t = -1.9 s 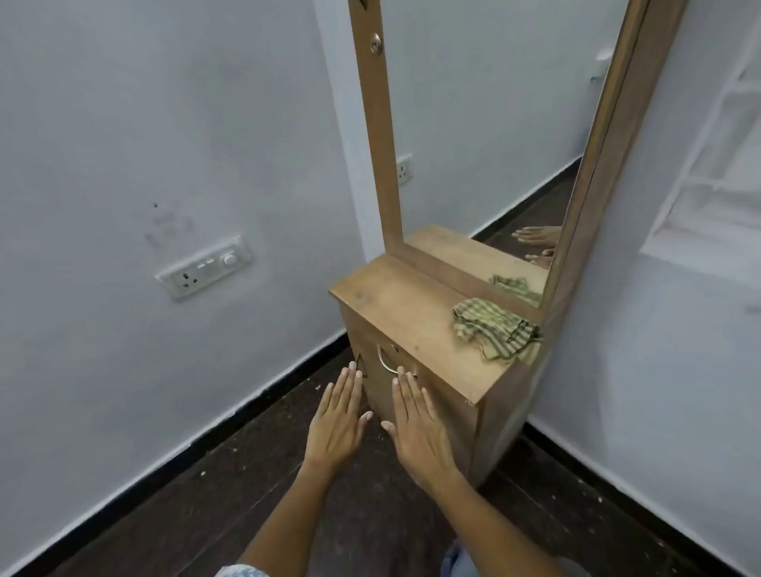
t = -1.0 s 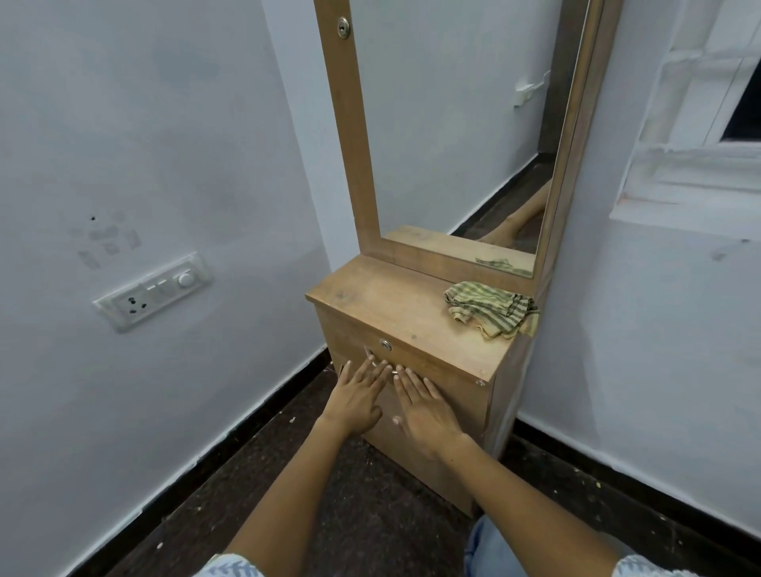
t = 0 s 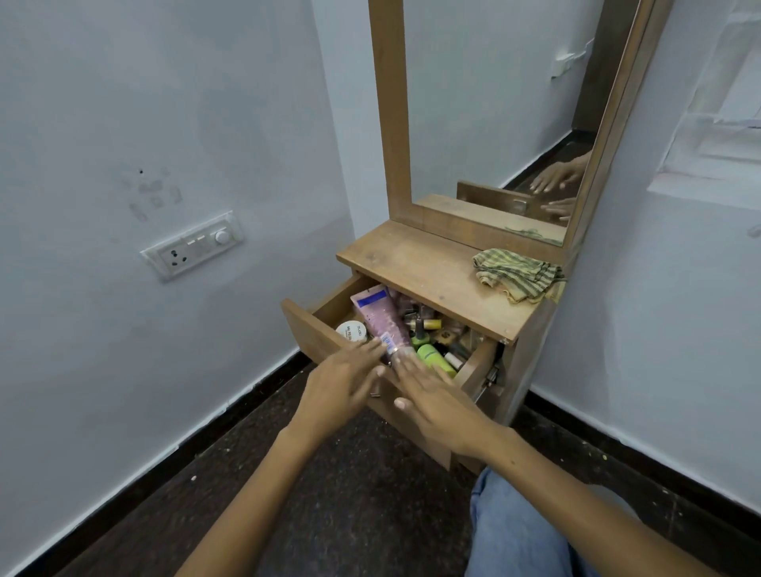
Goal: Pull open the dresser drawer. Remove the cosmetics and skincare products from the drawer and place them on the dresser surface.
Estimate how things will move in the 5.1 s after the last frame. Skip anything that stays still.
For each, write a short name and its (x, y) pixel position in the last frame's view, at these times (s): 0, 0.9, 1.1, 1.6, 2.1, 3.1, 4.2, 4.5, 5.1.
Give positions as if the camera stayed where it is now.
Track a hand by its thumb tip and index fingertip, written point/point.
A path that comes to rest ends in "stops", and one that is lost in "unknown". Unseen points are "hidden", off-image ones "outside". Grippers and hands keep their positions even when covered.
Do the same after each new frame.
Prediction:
wooden dresser drawer: (386, 351) (366, 383) stops
pink Vaseline tube: (380, 319) (380, 319) (380, 319) (344, 343) (358, 324) (433, 218) (439, 212) stops
pink perfume bottle: hidden (424, 340) (424, 340) (424, 340) (424, 340) (424, 340) (424, 340) (423, 341) (397, 327)
left hand: (382, 370)/(387, 347) (350, 421)/(354, 387) (355, 403)/(356, 387) (360, 362)/(354, 356) (381, 351)/(350, 340) (398, 335)/(400, 313) (401, 357)/(394, 332) (401, 354)/(395, 327) (400, 335)/(393, 323)
right hand: (394, 397)/(392, 356) (347, 447)/(354, 402) (360, 423)/(357, 398) (391, 362)/(387, 346) (386, 354)/(383, 334) (417, 253)/(447, 236) (426, 337)/(427, 321) (420, 334)/(418, 316) (426, 330)/(426, 296)

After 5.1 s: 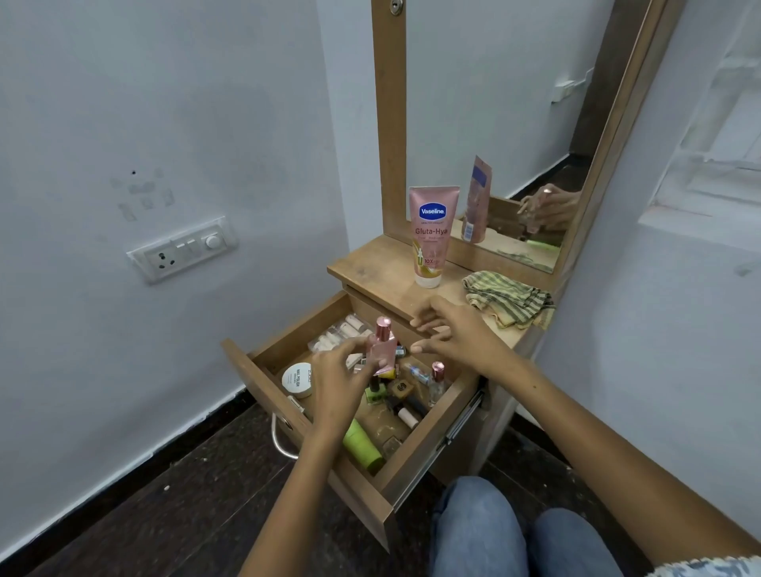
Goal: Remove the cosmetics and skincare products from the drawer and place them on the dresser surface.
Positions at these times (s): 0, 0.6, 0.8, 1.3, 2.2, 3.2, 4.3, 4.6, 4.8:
pink perfume bottle: (382, 349) (380, 348) (372, 333) (399, 277) (408, 270) stops
clear perfume bottle with pink cap: (436, 382) (427, 382) (414, 338) (430, 275) (430, 262) stops
green nail polish with black cap: (376, 389) (376, 389) (376, 389) (376, 389) (376, 389) (348, 363) (363, 339) (396, 292) (414, 285)
lime green cylindrical bottle: (363, 446) (363, 446) (363, 446) (363, 446) (363, 446) (363, 446) (438, 297) (447, 289) (446, 287)
left hand: (385, 356)/(379, 343) (382, 356)/(374, 341) (378, 345)/(369, 329) (405, 283)/(395, 277) (358, 352)/(354, 338) (359, 372)/(355, 355) (378, 339)/(367, 325) (412, 298)/(402, 285) (426, 290)/(419, 279)
right hand: (412, 352)/(413, 318) (429, 372)/(421, 353) (416, 337)/(418, 312) (430, 274)/(437, 254) (398, 336)/(398, 322) (369, 376)/(370, 357) (434, 299)/(450, 276) (438, 291)/(456, 269) (435, 288)/(453, 272)

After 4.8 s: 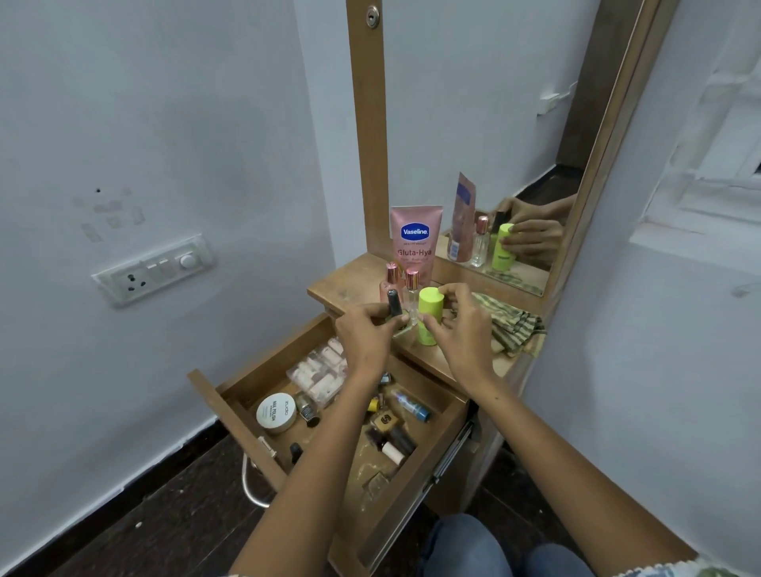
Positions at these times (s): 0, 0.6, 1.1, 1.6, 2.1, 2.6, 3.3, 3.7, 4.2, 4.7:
dark nail polish with white cap: (388, 449) (388, 449) (388, 449) (370, 423) (355, 399) (348, 394) (411, 340) (433, 329) stops
amber nail polish with dark cap: (392, 429) (392, 429) (392, 429) (392, 429) (392, 429) (387, 424) (449, 332) stops
blue lip balm tube: (410, 404) (410, 404) (410, 404) (410, 404) (410, 404) (410, 404) (410, 404) (410, 404) (410, 404) (375, 394)
left hand: (409, 316)/(401, 305) (411, 322)/(403, 310) (363, 396)/(365, 378) (359, 422)/(358, 395) (365, 422)/(357, 402) (356, 411)/(352, 384) (420, 362)/(413, 343) (437, 346)/(434, 326) (375, 392)/(376, 375) (345, 403)/(347, 390)
right hand: (419, 314)/(438, 296) (418, 325)/(445, 285) (380, 425)/(387, 414) (375, 435)/(380, 417) (364, 415)/(372, 390) (404, 422)/(395, 406) (445, 327)/(455, 303) (448, 337)/(453, 313) (398, 405)/(399, 395) (398, 407)/(395, 395)

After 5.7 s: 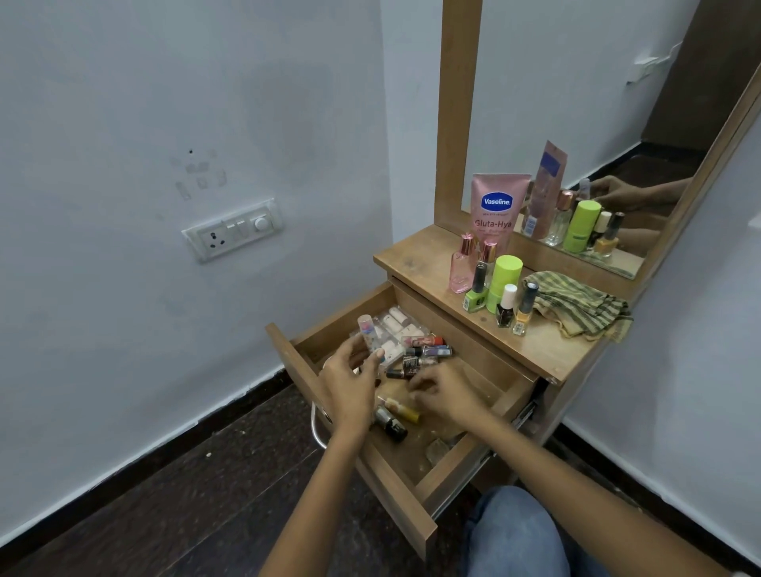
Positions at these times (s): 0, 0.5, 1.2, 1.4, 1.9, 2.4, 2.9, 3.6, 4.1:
blue lip balm tube: (370, 334) (388, 337) (493, 306) stops
yellow lip balm tube: (400, 409) (434, 364) (558, 318) (549, 315) (544, 308) stops
clear nail polish with wide black and silver cap: (390, 425) (390, 425) (390, 425) (390, 425) (388, 420) (386, 417) (398, 364) (348, 329) (435, 341)
black nail polish bottle: (368, 414) (368, 414) (368, 414) (368, 414) (368, 414) hidden hidden (371, 414) (531, 336)
left hand: (381, 350)/(371, 329) (391, 351)/(385, 331) (498, 324)/(494, 300) (497, 323)/(498, 300) (475, 339)/(467, 308) (386, 363)/(389, 338) (394, 375)/(396, 343) (361, 337)/(353, 326) (446, 347)/(437, 324)
right hand: (412, 394)/(407, 387) (426, 368)/(430, 359) (539, 333)/(548, 317) (531, 328)/(542, 314) (511, 360)/(515, 345) (395, 415)/(395, 401) (401, 365)/(408, 354) (377, 414)/(364, 404) (529, 337)/(531, 322)

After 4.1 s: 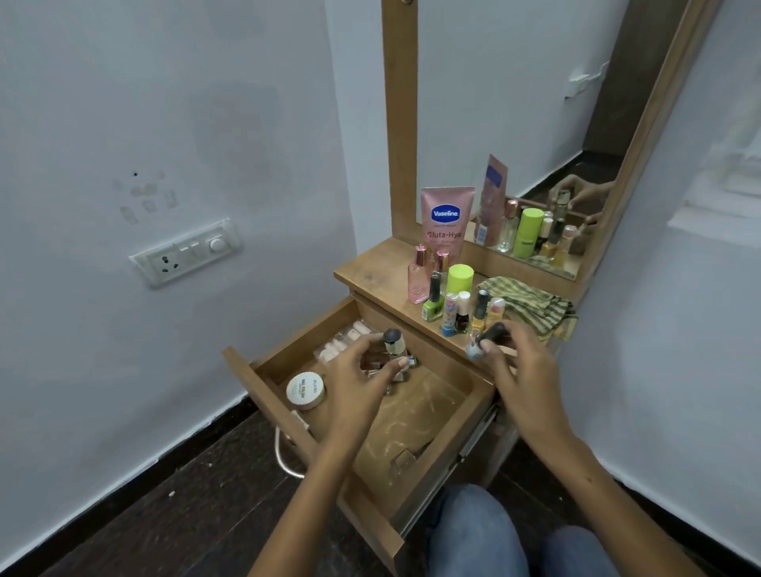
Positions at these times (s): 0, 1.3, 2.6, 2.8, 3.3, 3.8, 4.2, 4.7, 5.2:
clear nail polish with wide black and silver cap: (396, 352) (497, 329) stops
black nail polish bottle: (486, 340) (519, 321) stops
square clear bottle with black cap: (405, 459) (405, 459) (391, 369) (397, 362) (422, 391) (423, 382) (495, 359) (513, 343) (512, 340)
glitter nail polish with dark cap: (335, 386) (335, 386) (335, 386) (335, 386) (335, 386) (339, 391) (382, 347) (465, 330) (478, 331)
left hand: (406, 358)/(396, 335) (408, 383)/(415, 368) (399, 392)/(392, 379) (399, 387)/(392, 368) (343, 383)/(348, 371) (333, 381)/(335, 381) (396, 354)/(396, 341) (483, 330)/(467, 310) (489, 345)/(480, 329)
right hand: (485, 342)/(486, 327) (431, 409)/(425, 387) (395, 399)/(393, 355) (410, 381)/(417, 345) (424, 399)/(422, 390) (429, 390)/(424, 375) (501, 375)/(500, 358) (517, 356)/(526, 343) (515, 352)/(529, 343)

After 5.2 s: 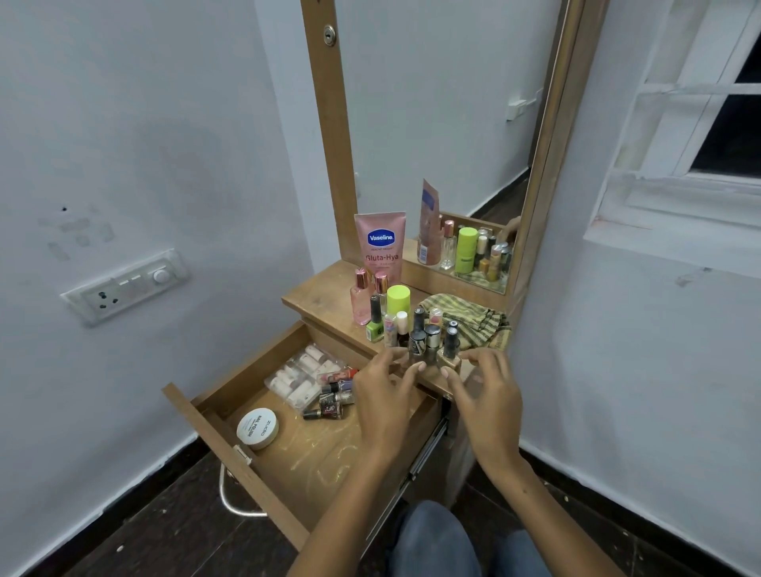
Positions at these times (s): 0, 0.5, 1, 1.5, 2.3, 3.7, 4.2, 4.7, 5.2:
dark brown nail polish: (325, 413) (325, 413) (333, 424) (307, 391) (287, 386) (341, 307) stops
rose gold nail polish with black cap: (338, 399) (338, 399) (338, 399) (335, 402) (330, 408) (350, 348) (348, 317) (360, 316) (360, 316)
left hand: (423, 363)/(414, 348) (303, 392)/(299, 374) (295, 394)/(291, 376) (316, 408)/(313, 386) (296, 396)/(291, 375) (342, 373)/(338, 351) (356, 335)/(347, 319) (363, 333)/(360, 329) (307, 382)/(309, 363)
right hand: (448, 368)/(460, 357) (337, 411)/(331, 398) (345, 413)/(336, 403) (318, 392)/(316, 388) (335, 406)/(335, 390) (343, 361)/(350, 338) (357, 373)/(346, 371) (361, 386)/(354, 377) (355, 393)/(343, 381)

